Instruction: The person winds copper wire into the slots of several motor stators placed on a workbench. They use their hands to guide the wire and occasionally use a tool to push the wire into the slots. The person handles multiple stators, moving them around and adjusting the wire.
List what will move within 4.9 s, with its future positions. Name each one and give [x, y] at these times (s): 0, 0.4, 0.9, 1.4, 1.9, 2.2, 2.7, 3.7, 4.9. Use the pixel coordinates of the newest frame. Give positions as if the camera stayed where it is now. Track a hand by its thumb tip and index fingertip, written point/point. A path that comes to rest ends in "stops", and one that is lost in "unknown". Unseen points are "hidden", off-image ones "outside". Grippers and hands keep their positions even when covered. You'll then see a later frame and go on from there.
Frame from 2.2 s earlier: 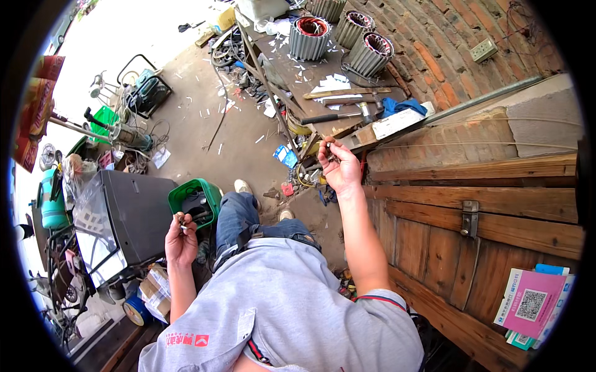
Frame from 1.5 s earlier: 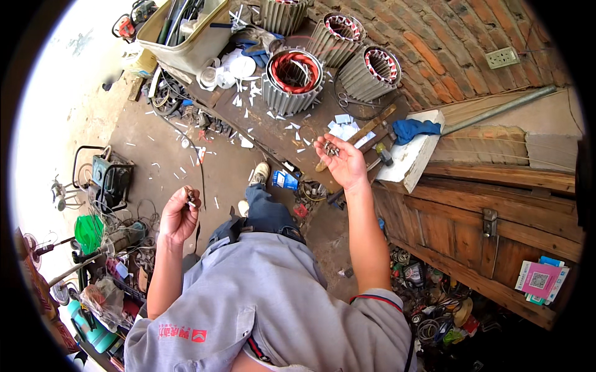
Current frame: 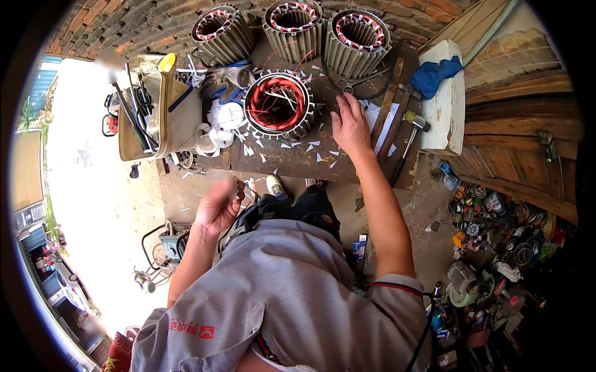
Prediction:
handful of metal bolts: hidden hidden hidden hidden hidden [324, 179] [321, 183] [308, 185] [293, 189]
left hand: [226, 181]/[234, 182] [253, 181]/[260, 183] [284, 176]/[291, 177] [282, 186]/[286, 188] [294, 171]/[301, 170] [313, 166]/[319, 166] [309, 176]/[318, 175] [302, 173]/[311, 172] [287, 179]/[295, 179]
right hand: [335, 114]/[340, 98] [370, 149]/[376, 141] [365, 161]/[367, 155] [359, 71]/[371, 62] [363, 71]/[370, 66] [378, 87]/[378, 83] [328, 132]/[336, 123] [366, 60]/[360, 56] [351, 117]/[351, 108]

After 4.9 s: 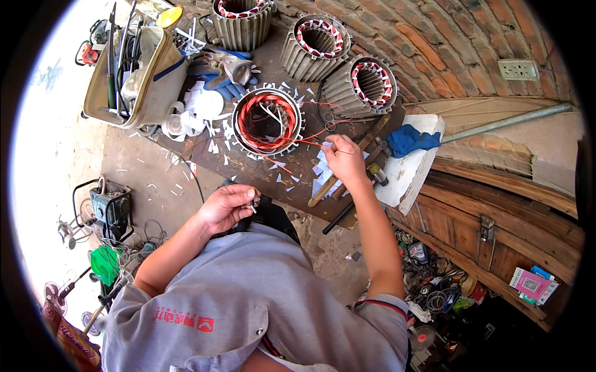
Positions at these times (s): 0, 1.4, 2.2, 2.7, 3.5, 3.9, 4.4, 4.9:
left hand: [250, 191]/[257, 193] [247, 190]/[254, 192] [245, 189]/[252, 192] [244, 191]/[251, 192] [248, 186]/[256, 188] [245, 186]/[253, 188] [239, 186]/[246, 187] [240, 183]/[248, 185]
right hand: [325, 149]/[329, 140] [400, 89]/[400, 85] [398, 86]/[404, 88] [397, 78]/[405, 86] [316, 142]/[319, 134] [340, 129]/[341, 117] [369, 58]/[366, 52] [361, 55]/[368, 55]

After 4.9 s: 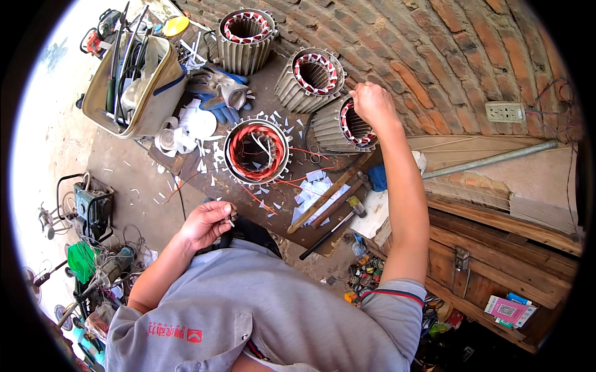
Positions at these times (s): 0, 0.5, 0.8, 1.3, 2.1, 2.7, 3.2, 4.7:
handful of metal bolts: [231, 218] [235, 215] [232, 208] [230, 208] [228, 216] [180, 180] [173, 172] [172, 143]
left hand: [225, 205]/[233, 208] [228, 205]/[234, 206] [225, 200]/[232, 200] [223, 198]/[231, 199] [222, 201]/[230, 202] [174, 173]/[181, 174] [168, 165]/[175, 167] [166, 140]/[174, 140]
right hand: [353, 92]/[359, 93] [351, 88]/[362, 86] [351, 86]/[365, 91] [376, 119]/[377, 135] [230, 233]/[224, 215] [260, 33]/[264, 28] [245, 44]/[245, 41] [229, 38]/[242, 31]

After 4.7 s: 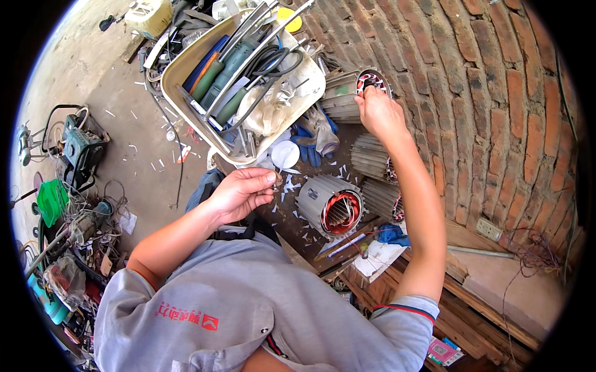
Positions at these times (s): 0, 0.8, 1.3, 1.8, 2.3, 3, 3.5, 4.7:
handful of metal bolts: [277, 181] [303, 180] [279, 189] [280, 188] [280, 189] [281, 191] stops
left hand: [270, 175]/[277, 177] [297, 174]/[304, 178] [276, 183]/[280, 186] [276, 182]/[281, 184] [275, 183]/[280, 185] [277, 183]/[283, 187] [283, 186]/[289, 190] [281, 188]/[286, 191]
right hand: [357, 96]/[368, 94] [370, 113]/[368, 105] [381, 69]/[382, 65] [380, 69]/[382, 68] [378, 60]/[385, 71] [371, 61]/[384, 70] [356, 95]/[371, 107] [360, 103]/[368, 100]

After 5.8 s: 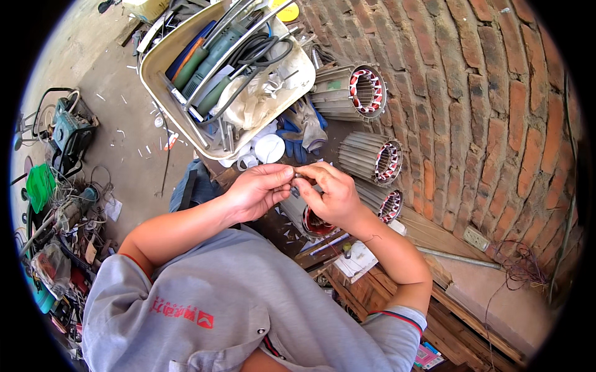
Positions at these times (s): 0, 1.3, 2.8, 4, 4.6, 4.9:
handful of metal bolts: [294, 175] [273, 183] [271, 179] [286, 171] [304, 174] [275, 165]
single metal bolt: hidden hidden hidden hidden [321, 164] [385, 212]
left hand: [287, 168]/[294, 173] [268, 181]/[274, 184] [265, 171]/[271, 176] [293, 148]/[300, 155] [311, 157]/[317, 165] [280, 147]/[287, 155]
right hand: [298, 185]/[301, 170] [386, 113]/[387, 109] [386, 104]/[392, 112] [316, 177]/[326, 160] [318, 168]/[326, 166] [381, 213]/[386, 213]

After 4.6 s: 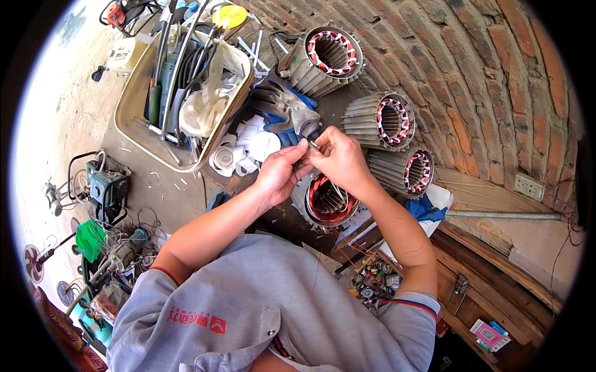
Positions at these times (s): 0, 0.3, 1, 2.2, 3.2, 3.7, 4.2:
handful of metal bolts: [300, 161] [265, 161] [253, 205] [261, 222] stops
single metal bolt: [314, 145] [409, 179] [332, 214] [359, 203] [360, 202] [360, 200] [353, 191]
left hand: [301, 141]/[312, 148] [263, 141]/[275, 147] [257, 185]/[263, 192] [266, 206]/[270, 209] stops
right hand: [312, 149]/[321, 145] [403, 181]/[411, 180] [330, 217]/[336, 216] [356, 202]/[364, 200] [357, 197]/[365, 198] [357, 201]/[364, 200] [350, 190]/[358, 190]

